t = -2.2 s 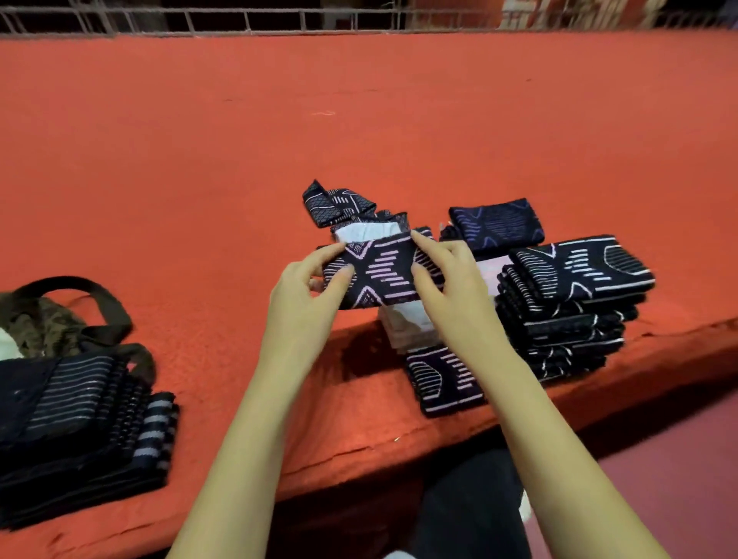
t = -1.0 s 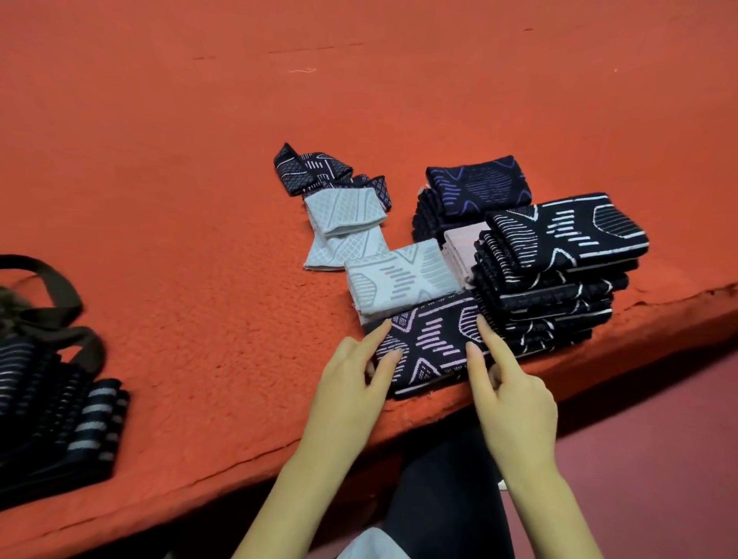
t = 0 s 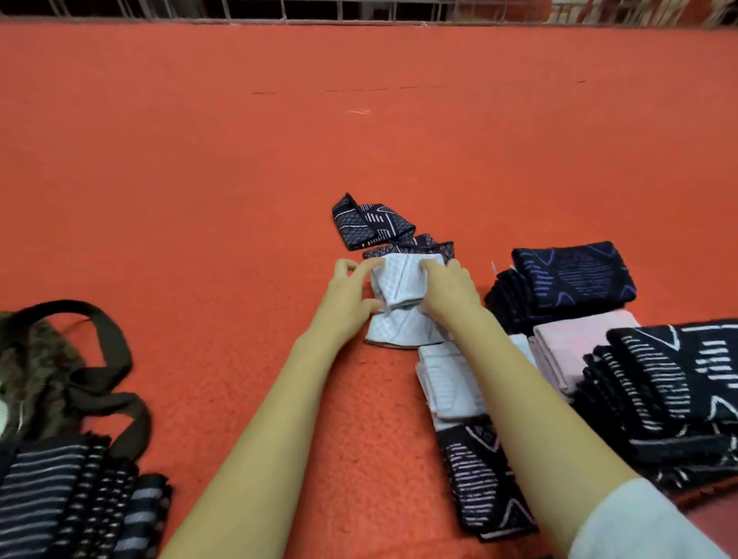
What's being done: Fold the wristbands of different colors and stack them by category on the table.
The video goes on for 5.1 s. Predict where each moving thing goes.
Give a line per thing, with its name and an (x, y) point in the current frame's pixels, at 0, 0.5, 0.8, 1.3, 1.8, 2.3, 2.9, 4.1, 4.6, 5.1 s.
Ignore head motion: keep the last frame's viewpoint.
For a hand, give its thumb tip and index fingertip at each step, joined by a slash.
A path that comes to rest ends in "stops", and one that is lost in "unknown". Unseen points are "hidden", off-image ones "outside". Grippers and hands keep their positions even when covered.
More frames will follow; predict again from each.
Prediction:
light gray patterned wristband: (404, 297) (393, 292) (340, 318) (288, 402) (276, 404) (269, 411) (296, 403) (296, 387) (298, 388) (288, 389)
left hand: (381, 309)/(384, 264) (359, 247)/(368, 257) (301, 233)/(312, 258) (252, 363)/(269, 350) (284, 441)/(273, 441) (299, 464)/(293, 453) (304, 412)/(292, 396) (289, 408)/(299, 388) (276, 416)/(309, 384) (299, 404)/(306, 389)
right hand: (426, 296)/(426, 261) (391, 259)/(398, 251) (368, 267)/(374, 277) (332, 281)/(327, 289) (321, 407)/(318, 389) (327, 407)/(316, 402) (340, 378)/(359, 399) (343, 386)/(335, 372) (349, 394)/(324, 374) (313, 401)/(312, 391)

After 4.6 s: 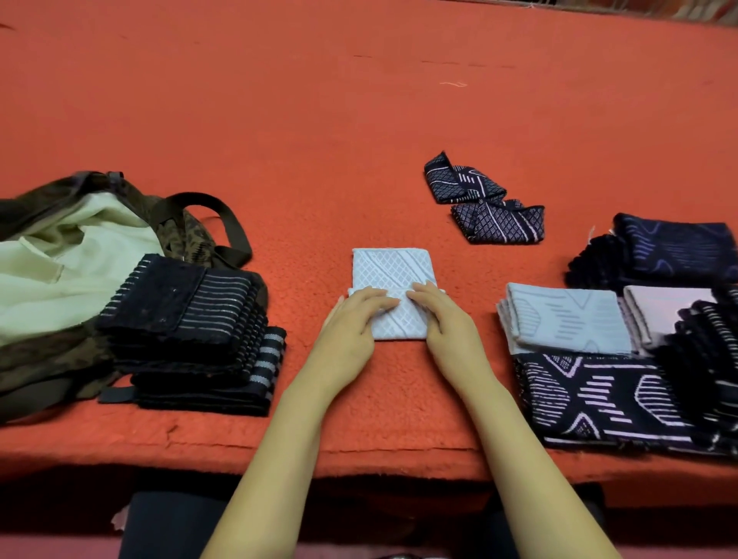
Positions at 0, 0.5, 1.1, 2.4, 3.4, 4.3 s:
light gray patterned wristband: (393, 293) (391, 286) (391, 291) (387, 292) (596, 298) (586, 305)
left hand: (366, 316)/(397, 298) (392, 307)/(394, 301) (358, 292)/(347, 272) (372, 294)/(355, 267) (534, 301)/(526, 268) (492, 230)/(490, 216)
right hand: (429, 315)/(408, 295) (407, 303)/(402, 300) (413, 290)/(423, 286) (408, 293)/(409, 267) (593, 315)/(603, 290) (566, 212)/(566, 204)

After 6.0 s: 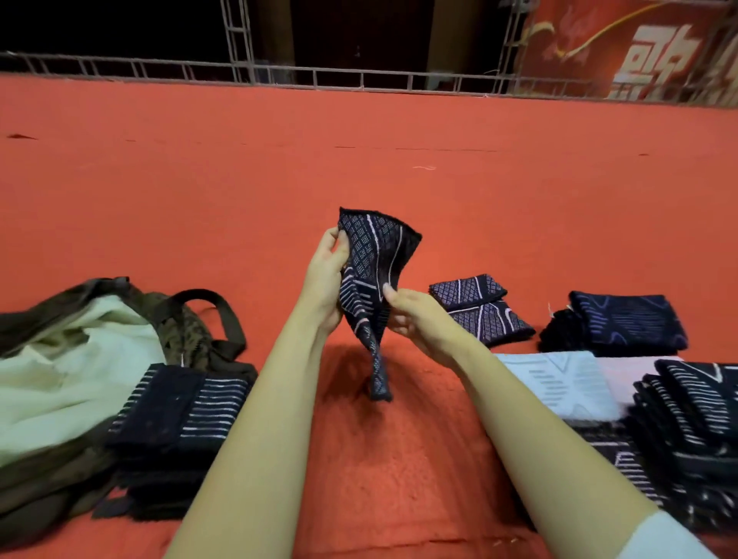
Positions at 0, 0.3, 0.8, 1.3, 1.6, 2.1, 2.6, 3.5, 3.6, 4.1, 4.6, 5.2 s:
black wristband with pink and gray pattern: (371, 288) (381, 349) (375, 342) (368, 368) (367, 370) (366, 367) (372, 368) (371, 363) (372, 363) (371, 364) (371, 363) (375, 376)
left hand: (349, 235)/(358, 237) (350, 303)/(343, 300) (353, 350)/(339, 312) (356, 385)/(355, 375) (382, 438)/(372, 418) (367, 405)/(363, 395) (351, 362)/(334, 358) (357, 384)/(350, 353) (359, 385)/(348, 364) (374, 396)/(372, 360) (370, 380)/(366, 373) (361, 381)/(344, 339)
right hand: (381, 284)/(372, 301) (404, 310)/(399, 312) (393, 341)/(411, 298) (391, 394)/(387, 382) (394, 395)/(387, 389) (383, 393)/(379, 392) (391, 390)/(399, 345) (391, 383)/(394, 356) (392, 383)/(394, 357) (394, 385)/(380, 365) (371, 404)/(381, 371) (385, 360)/(402, 351)

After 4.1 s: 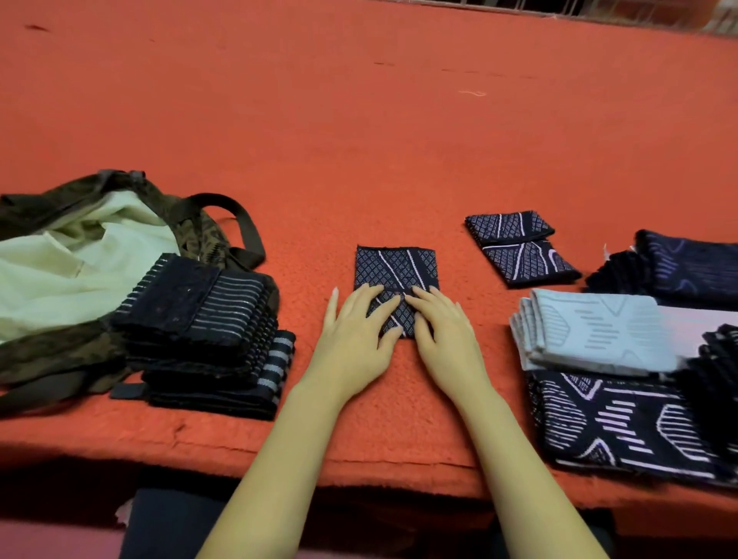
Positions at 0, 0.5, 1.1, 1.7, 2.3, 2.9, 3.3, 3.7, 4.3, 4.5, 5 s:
black wristband with pink and gray pattern: (397, 288) (398, 287) (400, 300) (392, 297) (391, 299) (395, 298) (447, 315) (598, 408) (622, 411) (621, 413) (619, 404)
left hand: (397, 320)/(398, 285) (396, 302)/(391, 298) (385, 303)/(371, 258) (371, 298)/(373, 274) (380, 300)/(363, 277) (371, 293)/(367, 268) (421, 313)/(415, 276) (555, 397)/(555, 354) (588, 409)/(581, 364) (586, 412)/(574, 368) (523, 288)/(510, 278)
right hand: (419, 313)/(405, 292) (394, 327)/(406, 296) (414, 284)/(432, 278) (417, 293)/(415, 271) (412, 290)/(417, 264) (417, 294)/(418, 271) (487, 312)/(485, 291) (644, 407)/(640, 380) (661, 432)/(671, 401) (660, 433)/(673, 404) (590, 289)/(594, 275)

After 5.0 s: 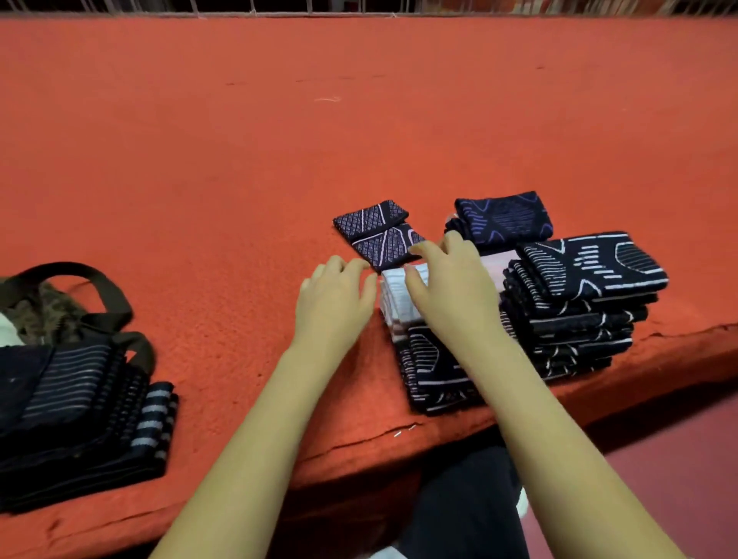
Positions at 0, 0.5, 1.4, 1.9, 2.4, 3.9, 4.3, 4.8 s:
black wristband with pink and purple pattern: (379, 233) (377, 235) (358, 221) (275, 272) (275, 304) (276, 303) (277, 299) (278, 296)
left hand: (370, 272)/(364, 266) (355, 233)/(350, 208) (348, 222)/(342, 209) (240, 282)/(244, 247) (298, 364)/(288, 347) (259, 307)/(233, 292) (261, 320)/(257, 305) (268, 318)/(248, 296)
right hand: (413, 259)/(418, 246) (397, 223)/(398, 214) (377, 204)/(364, 191) (302, 284)/(301, 254) (316, 335)/(308, 330) (306, 310)/(316, 292) (299, 313)/(300, 294) (296, 311)/(290, 291)

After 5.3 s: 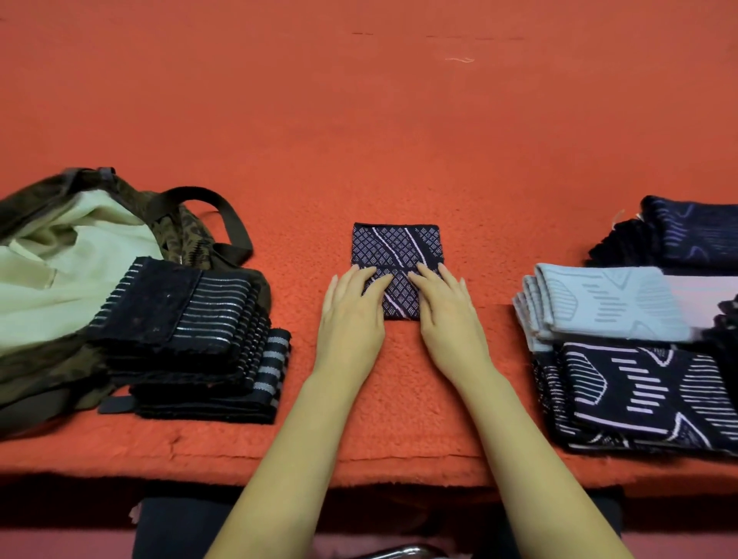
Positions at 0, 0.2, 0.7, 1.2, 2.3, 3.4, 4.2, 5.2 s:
black wristband with pink and purple pattern: (397, 270) (398, 271) (397, 268) (401, 278) (401, 282) (404, 287) (645, 368) (640, 377)
left hand: (373, 295)/(385, 273) (353, 307)/(380, 271) (387, 289)/(391, 282) (380, 277)/(362, 261) (382, 282)/(372, 245) (380, 281)/(371, 250) (604, 360)/(598, 311) (601, 370)/(597, 327)
right hand: (425, 292)/(410, 268) (441, 305)/(414, 271) (396, 309)/(411, 275) (432, 287)/(430, 276) (421, 286)/(425, 260) (434, 285)/(432, 261) (715, 390)/(714, 351) (695, 399)/(691, 355)

